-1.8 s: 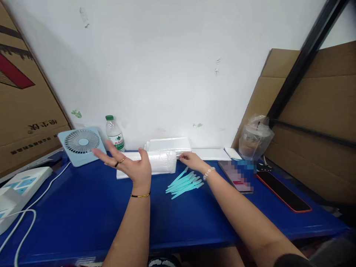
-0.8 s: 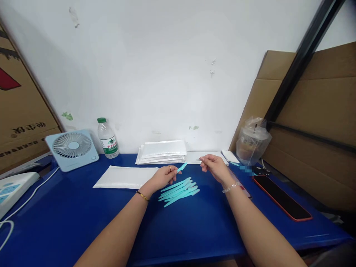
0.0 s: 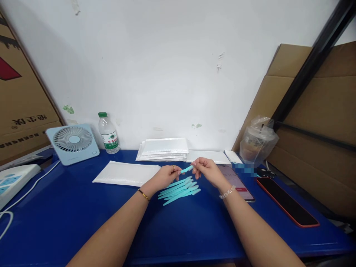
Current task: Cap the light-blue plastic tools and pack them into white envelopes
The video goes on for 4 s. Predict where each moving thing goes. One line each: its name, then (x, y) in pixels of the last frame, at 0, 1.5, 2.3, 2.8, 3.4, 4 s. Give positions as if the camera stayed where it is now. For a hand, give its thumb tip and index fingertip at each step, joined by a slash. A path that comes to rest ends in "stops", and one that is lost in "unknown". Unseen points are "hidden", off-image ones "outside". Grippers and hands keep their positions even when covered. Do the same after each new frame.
left hand: (182, 172)/(183, 177) (175, 173)/(175, 172) (178, 187)/(176, 188) (179, 183)/(177, 179) (179, 185)/(175, 180) (179, 185)/(175, 182)
right hand: (194, 162)/(194, 168) (193, 172)/(194, 171) (188, 183)/(188, 181) (194, 180)/(193, 178) (194, 181)/(194, 178) (196, 181)/(196, 177)

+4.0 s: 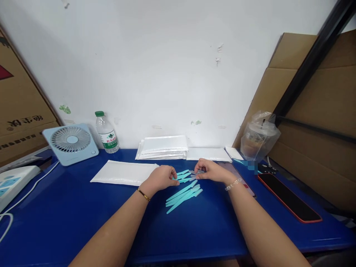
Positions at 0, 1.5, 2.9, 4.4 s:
left hand: (179, 183)/(174, 180) (184, 193)/(179, 187) (174, 170)/(171, 173) (180, 176)/(180, 174)
right hand: (196, 178)/(196, 174) (199, 193)/(198, 187) (200, 165)/(198, 162) (194, 161)/(195, 163)

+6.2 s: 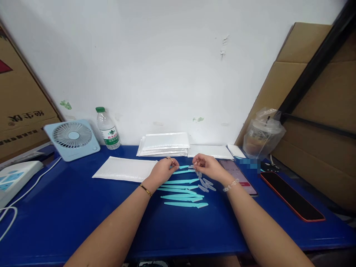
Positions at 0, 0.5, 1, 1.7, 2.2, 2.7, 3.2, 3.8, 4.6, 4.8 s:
light-blue plastic tool: (182, 182) (182, 182) (182, 182) (182, 182) (182, 182) (182, 182) (187, 178) (185, 172) hidden hidden
light-blue plastic tool: hidden hidden hidden hidden hidden hidden (181, 187) (181, 187) (186, 167) (187, 167)
left hand: (178, 167)/(178, 168) (184, 175)/(182, 169) (181, 173)/(179, 173) (181, 171)/(178, 172) (183, 177)/(179, 167) (181, 173)/(181, 165) (181, 178)/(178, 180) (179, 172)/(177, 170) stops
right hand: (194, 167)/(195, 165) (202, 164)/(201, 165) (199, 167)/(199, 168) (198, 157)/(202, 163) (199, 162)/(200, 166) (200, 171)/(199, 170) (203, 173)/(202, 174) (200, 173)/(199, 172) (201, 158)/(202, 161) (197, 161)/(198, 163)

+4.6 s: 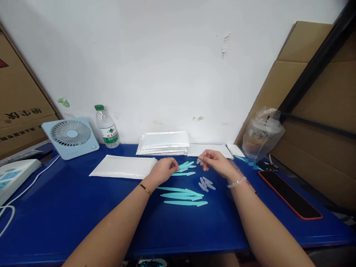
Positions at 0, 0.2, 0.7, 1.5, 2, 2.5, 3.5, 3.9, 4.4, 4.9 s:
light-blue plastic tool: (177, 190) (177, 190) (177, 190) (185, 176) (185, 175) (186, 174) hidden hidden hidden hidden
light-blue plastic tool: (185, 194) (185, 194) (185, 194) (185, 194) (185, 194) (185, 194) (188, 180) (188, 176) (188, 174) hidden
light-blue plastic tool: (181, 197) (181, 197) (181, 197) (181, 197) (181, 197) (181, 197) (181, 197) (181, 197) (181, 197) (190, 197)
left hand: (179, 168)/(176, 169) (180, 168)/(177, 169) (182, 175)/(180, 171) (179, 178)/(177, 179) (179, 177)/(176, 177) (183, 175)/(180, 160) (178, 178)/(179, 181) (180, 177)/(178, 179) (181, 175)/(179, 177) (187, 202)/(184, 195)
right hand: (201, 157)/(202, 160) (197, 159)/(198, 162) (206, 179)/(206, 176) (200, 177)/(199, 175) (198, 176)/(197, 175) (193, 169)/(191, 170) (204, 180)/(204, 178) (201, 179)/(200, 178) (196, 177)/(195, 176) (202, 180)/(204, 179)

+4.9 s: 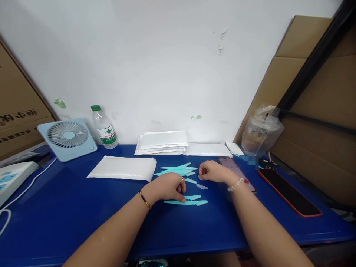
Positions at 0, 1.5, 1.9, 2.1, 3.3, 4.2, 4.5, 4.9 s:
bunch of light-blue plastic tools: (178, 171) (178, 171) (178, 171) (178, 171) (178, 171) (181, 177) (182, 173) (178, 182)
light-blue plastic tool: (189, 197) (186, 179) (186, 179) (186, 179) (186, 179) hidden hidden hidden
light-blue plastic tool: (185, 202) (191, 199) (183, 168) (183, 168) (182, 167) hidden hidden hidden
clear plastic cap: (202, 187) (199, 182) (197, 167) (195, 165) (188, 165) hidden hidden hidden
left hand: (186, 202)/(183, 195) (187, 201)/(184, 201) (177, 173)/(174, 173) (177, 174)/(174, 174) (176, 170)/(174, 171) (177, 181)/(179, 176) (181, 178)/(181, 173) (175, 180)/(180, 158)
right hand: (201, 179)/(203, 178) (205, 186)/(201, 183) (201, 161)/(199, 161) (198, 163)/(196, 162) (191, 163)/(190, 163) (189, 180)/(185, 176) (190, 160)/(185, 150) (185, 180)/(180, 175)

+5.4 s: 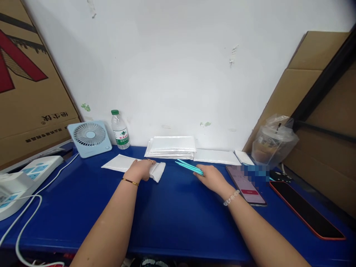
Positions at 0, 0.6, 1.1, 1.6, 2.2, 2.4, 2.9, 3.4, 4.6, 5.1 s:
white padded envelope: (132, 167) (154, 176) (160, 173) (173, 169) (165, 164) (161, 167) (165, 168) (207, 137) (216, 153) (216, 153)
white padded envelope: (172, 143) (172, 143) (172, 143) (172, 143) (172, 143) (172, 143) (172, 143) (172, 143) (166, 153) (157, 149)
bunch of light-blue plastic tools: (191, 168) (204, 162) (198, 169) (197, 162) hidden hidden hidden hidden hidden hidden
left hand: (144, 178)/(156, 164) (179, 179)/(181, 157) (161, 183)/(172, 159) (175, 177)/(183, 158) (175, 168)/(175, 145) (170, 170)/(176, 149) (175, 159)/(178, 153) (157, 140)/(164, 141) (155, 144)/(165, 145) (159, 144)/(160, 141)
right hand: (196, 173)/(199, 176) (205, 168)/(207, 171) (207, 172)/(207, 172) (199, 158)/(199, 160) (187, 135)/(168, 132) (194, 149)/(181, 145) (178, 129)/(181, 133) (233, 121)/(231, 125) (191, 162)/(188, 157) (191, 161)/(183, 161)

